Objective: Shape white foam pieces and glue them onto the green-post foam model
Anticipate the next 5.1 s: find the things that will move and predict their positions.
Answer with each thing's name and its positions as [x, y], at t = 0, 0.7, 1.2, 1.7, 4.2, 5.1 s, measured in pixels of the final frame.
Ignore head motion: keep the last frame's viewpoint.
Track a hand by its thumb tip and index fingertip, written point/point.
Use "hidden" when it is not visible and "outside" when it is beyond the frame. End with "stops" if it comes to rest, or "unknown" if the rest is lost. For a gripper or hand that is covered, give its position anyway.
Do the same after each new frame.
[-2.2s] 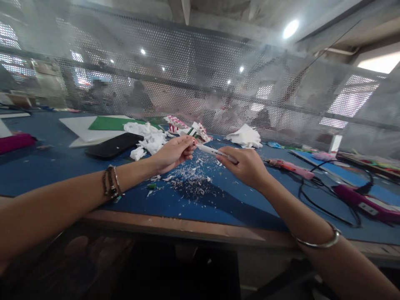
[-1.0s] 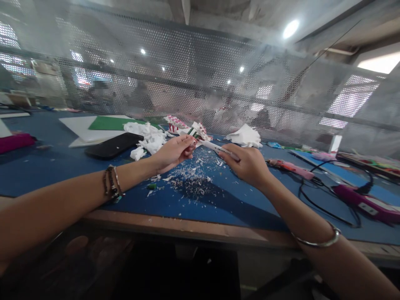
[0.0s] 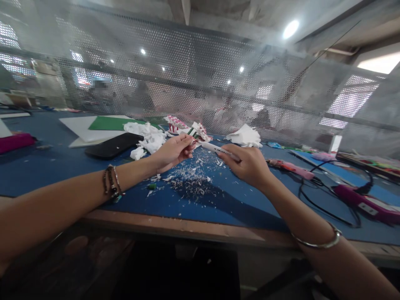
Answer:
small white foam piece: [194, 141] [194, 140] [193, 140] [194, 141] [167, 126] [175, 157]
foam model with green posts: [198, 132] [198, 132] [198, 132] [198, 132] [197, 133] [191, 163]
left hand: [191, 140]/[190, 146] [191, 139]/[190, 145] [192, 140]/[191, 144] [192, 140]/[191, 144] [169, 130]/[167, 129] [176, 160]/[175, 158]
right hand: [219, 156]/[219, 156] [220, 154]/[221, 155] [219, 155]/[219, 155] [219, 156]/[219, 156] [198, 141]/[198, 141] [272, 156]/[271, 158]

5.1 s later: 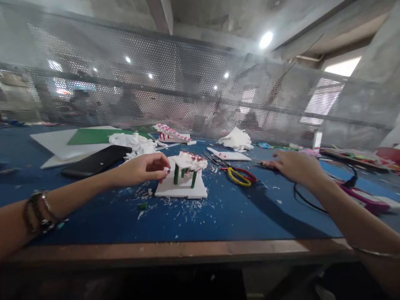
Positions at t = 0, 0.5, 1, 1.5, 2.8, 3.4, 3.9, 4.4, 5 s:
small white foam piece: [168, 170] [172, 185] [177, 188] hidden hidden hidden [197, 177] [204, 178] [227, 158]
foam model with green posts: [185, 175] [192, 178] [198, 178] [201, 177] [199, 176] [201, 177] stops
pink hot glue gun: [278, 167] [280, 168] [258, 164] [237, 159] [230, 158] [244, 153] [258, 161] [275, 171] [275, 171]
left hand: [168, 174]/[167, 171] [172, 189]/[172, 187] [178, 193]/[178, 191] [185, 188]/[194, 182] [185, 185]/[194, 179] [187, 185]/[190, 178] [199, 180]/[197, 179] [208, 184]/[207, 184] [194, 179]/[187, 178]
right hand: [266, 159]/[265, 161] [285, 172]/[294, 177] unknown

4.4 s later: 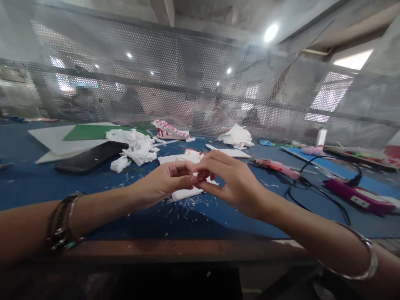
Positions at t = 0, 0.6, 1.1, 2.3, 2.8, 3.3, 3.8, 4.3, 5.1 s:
small white foam piece: [195, 174] [219, 154] [221, 166] hidden hidden hidden hidden hidden hidden
foam model with green posts: [191, 173] [191, 173] [196, 174] [176, 186] [175, 186] stops
left hand: [199, 181]/[198, 181] [186, 175]/[179, 174] [194, 172]/[190, 179] [175, 182]/[168, 189] [174, 183]/[168, 189] stops
right hand: [199, 184]/[195, 176] [226, 164]/[218, 160] [226, 170]/[221, 169] [202, 189]/[197, 190] [205, 189]/[201, 189] [212, 190]/[201, 186] [210, 191]/[200, 188] [208, 192]/[201, 191] [208, 190]/[198, 187]

